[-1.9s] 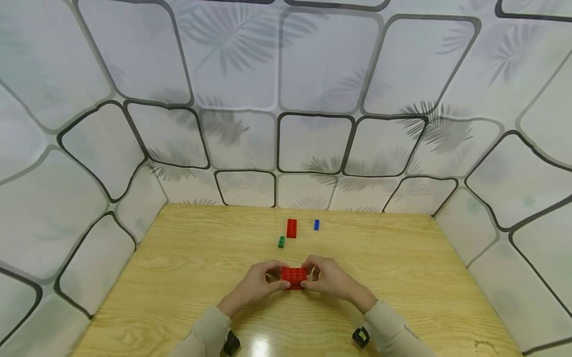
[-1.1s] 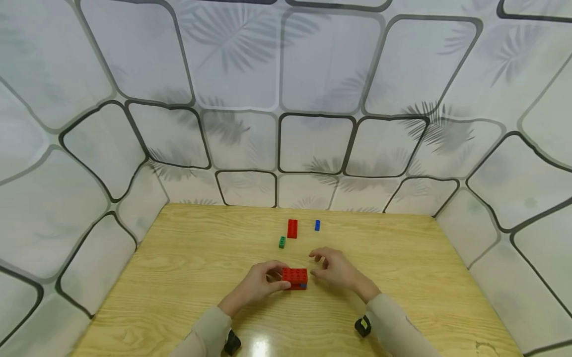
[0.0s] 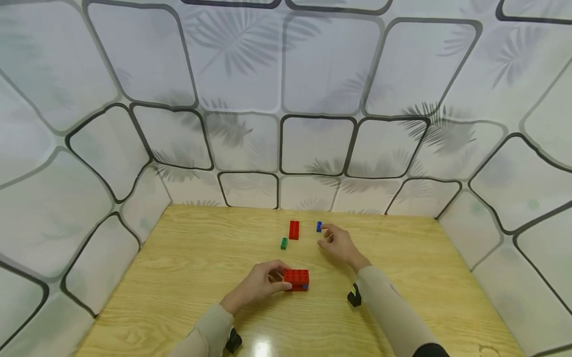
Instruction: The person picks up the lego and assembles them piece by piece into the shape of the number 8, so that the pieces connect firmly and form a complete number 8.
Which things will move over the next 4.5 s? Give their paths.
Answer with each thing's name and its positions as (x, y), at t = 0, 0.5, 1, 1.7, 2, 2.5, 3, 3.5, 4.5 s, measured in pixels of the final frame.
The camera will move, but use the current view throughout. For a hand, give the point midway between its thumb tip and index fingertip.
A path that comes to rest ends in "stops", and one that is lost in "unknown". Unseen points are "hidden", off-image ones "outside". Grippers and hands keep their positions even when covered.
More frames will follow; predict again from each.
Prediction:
small blue lego brick: (319, 226) (319, 226) (319, 226) (319, 227) (319, 228) (319, 229) (316, 234) (313, 244) (309, 262)

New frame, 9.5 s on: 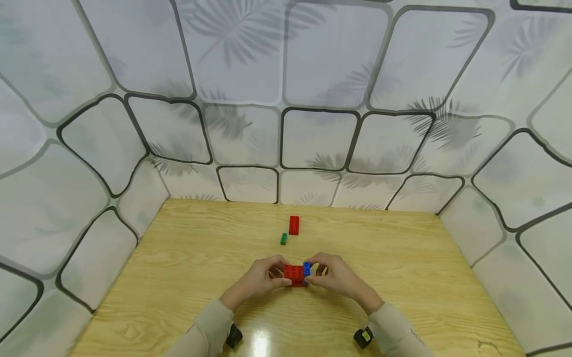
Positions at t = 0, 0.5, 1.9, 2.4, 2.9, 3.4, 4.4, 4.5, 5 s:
left hand: (292, 274) (292, 274) (282, 248) (281, 239) (284, 237) (285, 238) (285, 241) stops

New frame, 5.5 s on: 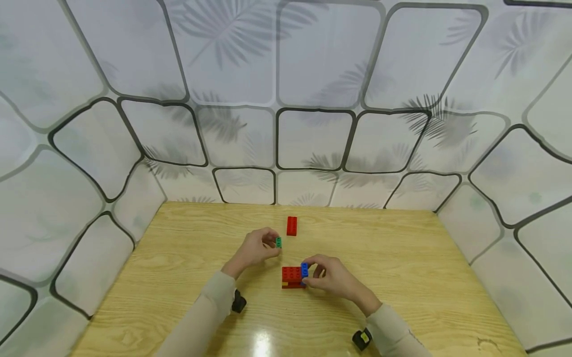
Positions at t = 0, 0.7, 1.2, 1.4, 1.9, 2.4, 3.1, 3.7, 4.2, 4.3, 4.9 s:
small green lego brick: (278, 243) (279, 247) (280, 255) (280, 259) (283, 266) (285, 268) stops
left hand: (280, 245) (282, 250) (283, 257) (283, 261) (286, 268) (287, 270) stops

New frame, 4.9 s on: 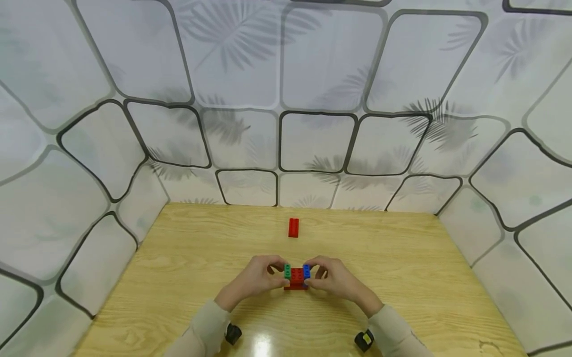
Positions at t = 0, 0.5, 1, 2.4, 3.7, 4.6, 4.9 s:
right hand: (304, 273) (304, 273) (304, 273) (306, 255) (294, 230) stops

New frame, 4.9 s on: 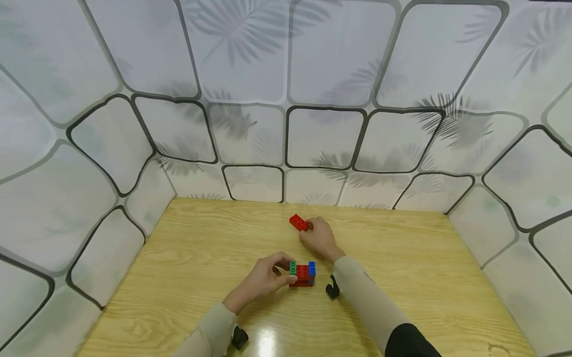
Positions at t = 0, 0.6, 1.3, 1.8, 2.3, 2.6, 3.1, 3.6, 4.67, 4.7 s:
long red lego brick: (299, 223) (299, 225) (302, 230) (304, 235) (304, 239) (306, 241) (307, 244) (305, 251) (303, 263) (303, 263)
right hand: (303, 227) (304, 229) (307, 232) (309, 237) (309, 241) (310, 243) (313, 246) (310, 253) (309, 265) (309, 265)

